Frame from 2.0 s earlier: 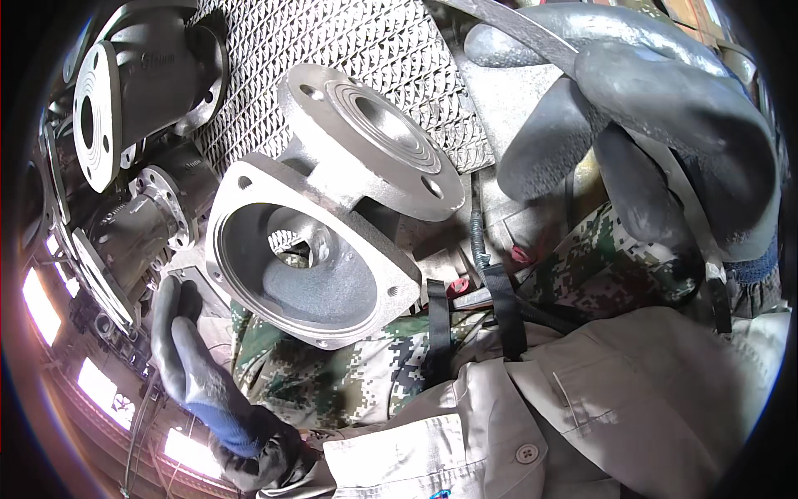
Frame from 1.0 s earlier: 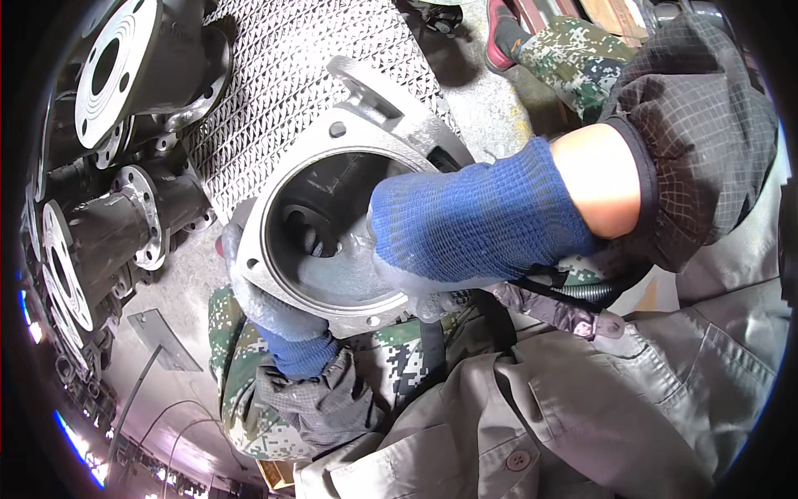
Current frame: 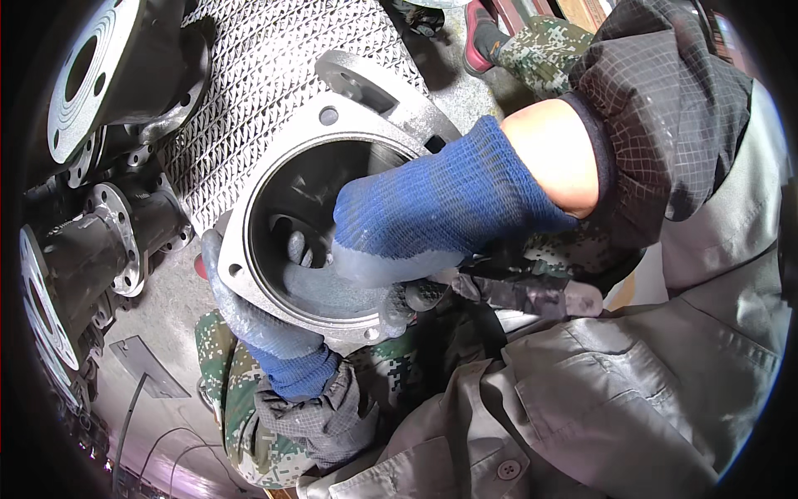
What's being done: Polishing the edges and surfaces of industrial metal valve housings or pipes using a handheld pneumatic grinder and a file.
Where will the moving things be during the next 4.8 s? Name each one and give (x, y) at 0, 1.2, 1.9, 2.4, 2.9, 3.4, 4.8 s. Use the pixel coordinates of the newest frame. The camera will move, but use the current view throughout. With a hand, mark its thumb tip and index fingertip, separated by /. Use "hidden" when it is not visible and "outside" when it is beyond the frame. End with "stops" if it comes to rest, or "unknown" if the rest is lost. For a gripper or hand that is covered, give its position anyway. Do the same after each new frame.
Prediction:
grey cast metal valve housing marked 65mm: (334, 200) (337, 197) (339, 199) (343, 197) (344, 193) (335, 196) (318, 219)
flat metal file with taped handle: (455, 284) (495, 322) (473, 316) (473, 312) (462, 310) (443, 301) (615, 77)
left hand: (203, 254)/(240, 209) (203, 249)/(244, 206) (213, 252)/(244, 204) (240, 259)/(224, 223) (248, 250)/(227, 216) (206, 254)/(244, 208) (314, 281)/(310, 256)
right hand: (398, 275)/(386, 255) (399, 318)/(405, 325) (391, 310)/(390, 299) (394, 295)/(390, 281) (401, 258)/(395, 244) (399, 277)/(397, 266) (583, 136)/(556, 141)

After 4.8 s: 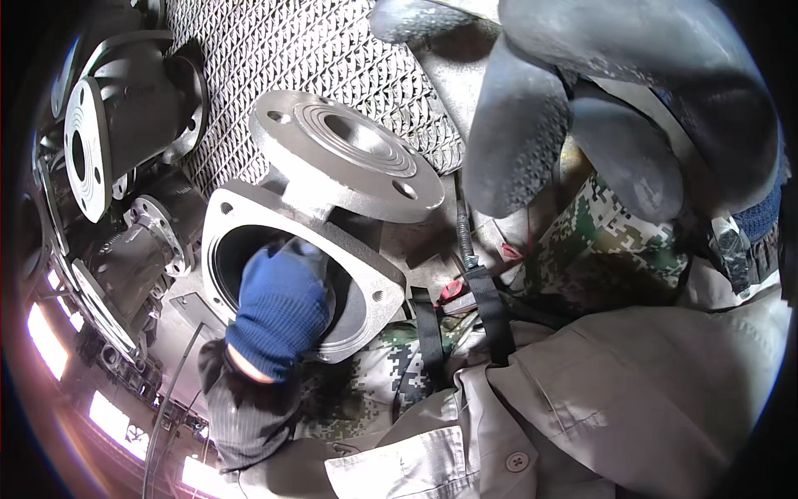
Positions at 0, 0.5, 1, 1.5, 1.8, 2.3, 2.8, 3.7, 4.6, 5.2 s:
grey cast metal valve housing marked 65mm: (318, 227) (318, 227) (311, 227) (277, 193) (262, 188) (267, 179) (278, 223) (275, 233) (274, 237) (280, 227)
flat metal file with taped handle: (642, 106) (602, 96) (478, 144) (425, 170) (397, 147) (366, 111) (387, 172) (279, 78) (247, 54) (263, 33)
left hand: (312, 284)/(311, 261) (161, 346)/(160, 303) (244, 303)/(250, 261) (247, 271)/(219, 252) (206, 274)/(211, 239) (202, 259)/(215, 217) (184, 330)/(191, 271) (171, 290)/(178, 253) (170, 297)/(178, 260) (171, 284)/(182, 248)
right hand: (540, 226)/(504, 219) (571, 70)/(520, 66) (376, 122)/(358, 100) (290, 87)/(292, 72) (280, 77)/(287, 86) (286, 54)/(296, 73) (333, 141)/(329, 141) (271, 117)/(222, 137) (226, 123)/(233, 113) (250, 92)/(240, 105)

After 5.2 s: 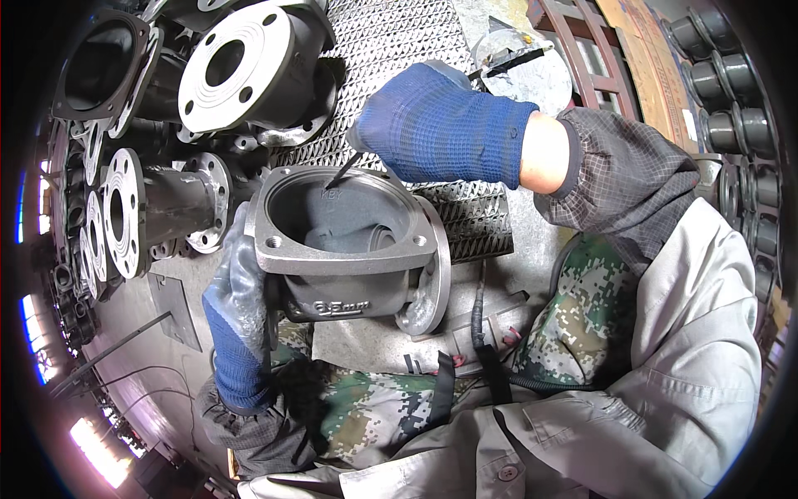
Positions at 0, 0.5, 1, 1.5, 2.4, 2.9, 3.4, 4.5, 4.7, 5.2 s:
grey cast metal valve housing marked 65mm: (349, 253) (341, 260) (339, 260) (336, 261) (343, 272) (341, 268) (343, 275) (337, 275) (339, 289) (331, 283)
flat metal file with taped handle: (430, 105) (416, 100) (326, 132) (430, 119) (444, 273) (428, 259) (429, 266) (461, 260) (450, 267) (438, 252)
left hand: (236, 246)/(249, 225) (232, 256)/(242, 236) (236, 255)/(244, 233) (233, 261)/(259, 252) (270, 303)/(270, 268) (281, 304)/(272, 264) (307, 319)/(280, 288) (298, 327)/(282, 294) (300, 330)/(270, 289) (296, 325)/(263, 294)
right hand: (402, 138)/(382, 142) (374, 144)/(363, 142) (316, 162)/(326, 129) (394, 122)/(398, 97) (414, 277)/(407, 247) (416, 267)/(376, 240) (414, 273)/(397, 225) (444, 217)/(434, 192) (447, 230)/(428, 198) (406, 259)/(370, 226)

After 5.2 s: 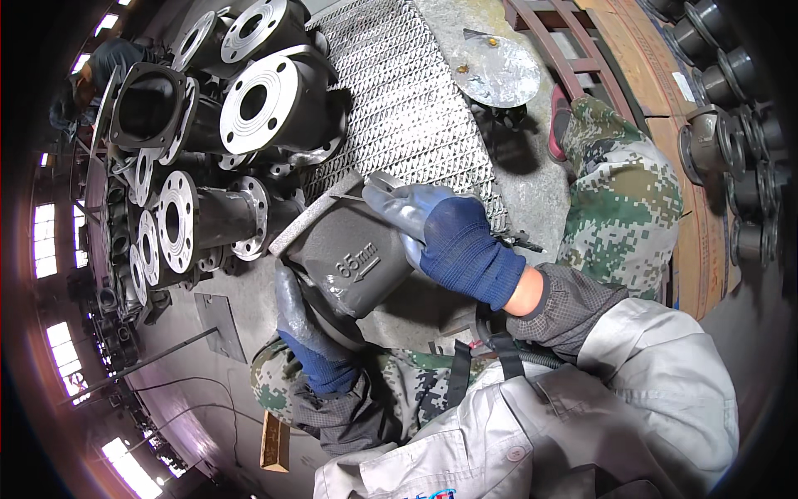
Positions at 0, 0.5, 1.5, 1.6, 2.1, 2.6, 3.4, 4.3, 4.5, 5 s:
grey cast metal valve housing marked 65mm: (349, 253) (348, 253) (346, 252) (345, 253) (344, 259) (357, 246) (361, 223) (373, 207) stops
flat metal file with taped handle: (430, 220) (439, 224) (455, 228) (443, 240) (461, 215) (465, 231) (465, 187) (465, 264) (464, 276) (467, 293)
pneumatic pencil grinder with hose: (477, 305) (477, 305) (477, 305) (477, 305) (477, 305) (477, 305) (477, 305) (482, 296) (482, 312) (409, 365)
left hand: (321, 289)/(294, 261) (318, 290)/(296, 264) (322, 286)/(291, 257) (328, 283)/(290, 255) (327, 280)/(306, 257) (302, 273)/(306, 254) (279, 239)/(308, 216) (371, 299)/(374, 298) (372, 296)/(406, 309) (380, 301)/(403, 278)
right hand: (406, 228)/(372, 201) (409, 232)/(376, 195) (404, 227)/(367, 196) (411, 226)/(370, 195) (403, 211)/(361, 197) (439, 188)/(427, 176) (443, 159)/(430, 147) (471, 291)/(485, 286) (459, 298)/(469, 293) (446, 333)/(412, 301)

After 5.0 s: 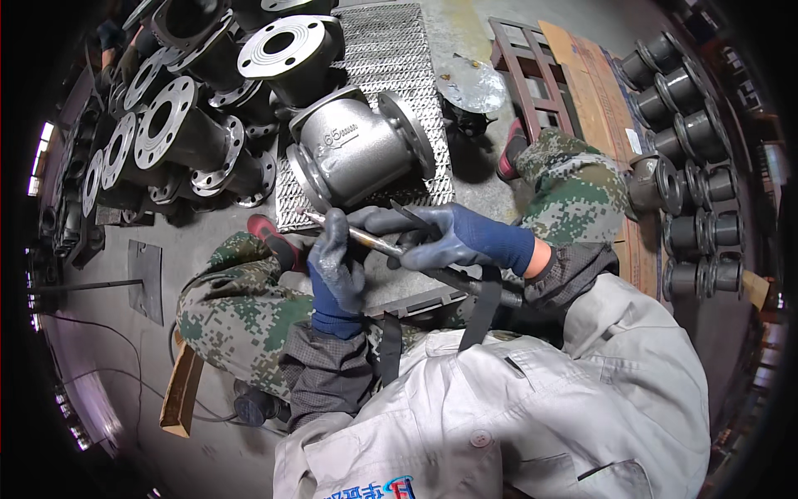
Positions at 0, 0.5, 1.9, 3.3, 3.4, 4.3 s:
flat metal file with taped handle: (430, 230) (421, 244) (392, 244) (386, 252) (387, 253) (378, 249)
pneumatic pencil grinder with hose: (387, 247) (377, 236) (364, 240) (348, 231) (350, 232) (332, 230)
left hand: (345, 227)/(368, 215) (347, 202)/(392, 214) (359, 217)/(386, 224) (352, 206)/(363, 230) (355, 210)/(363, 235) (348, 206)/(367, 227)
right hand: (405, 265)/(375, 233) (379, 258)/(394, 270) (364, 241)/(360, 252) (363, 252)/(352, 250) (363, 253)/(352, 255) (346, 239)/(337, 249)

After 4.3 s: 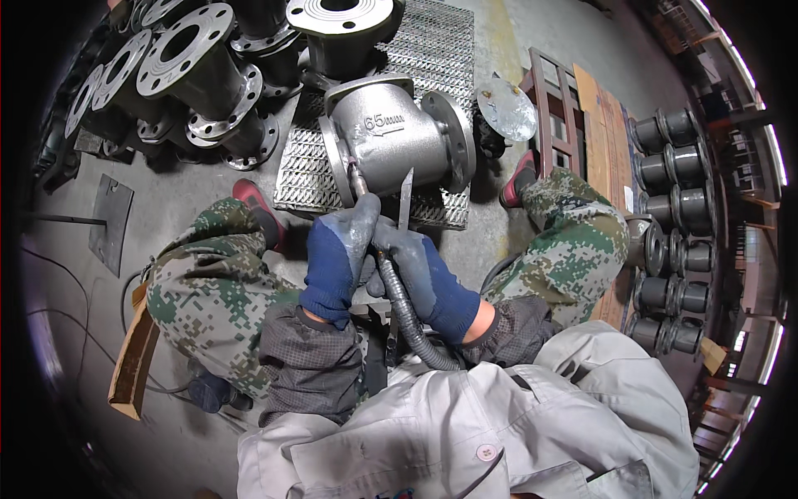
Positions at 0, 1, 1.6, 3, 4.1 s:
flat metal file with taped handle: (400, 256) (410, 258) (400, 248) hidden (456, 249)
pneumatic pencil grinder with hose: (374, 231) (379, 235) (374, 231) (412, 227) (441, 208)
left hand: (371, 201)/(381, 226) (374, 211)/(390, 229) (365, 200)/(381, 222) (398, 217)/(417, 225) (440, 203)/(458, 219)
right hand: (370, 238)/(353, 245) (378, 238)/(360, 250) (376, 236)/(365, 254) (403, 250)/(395, 262) (434, 248)/(428, 268)

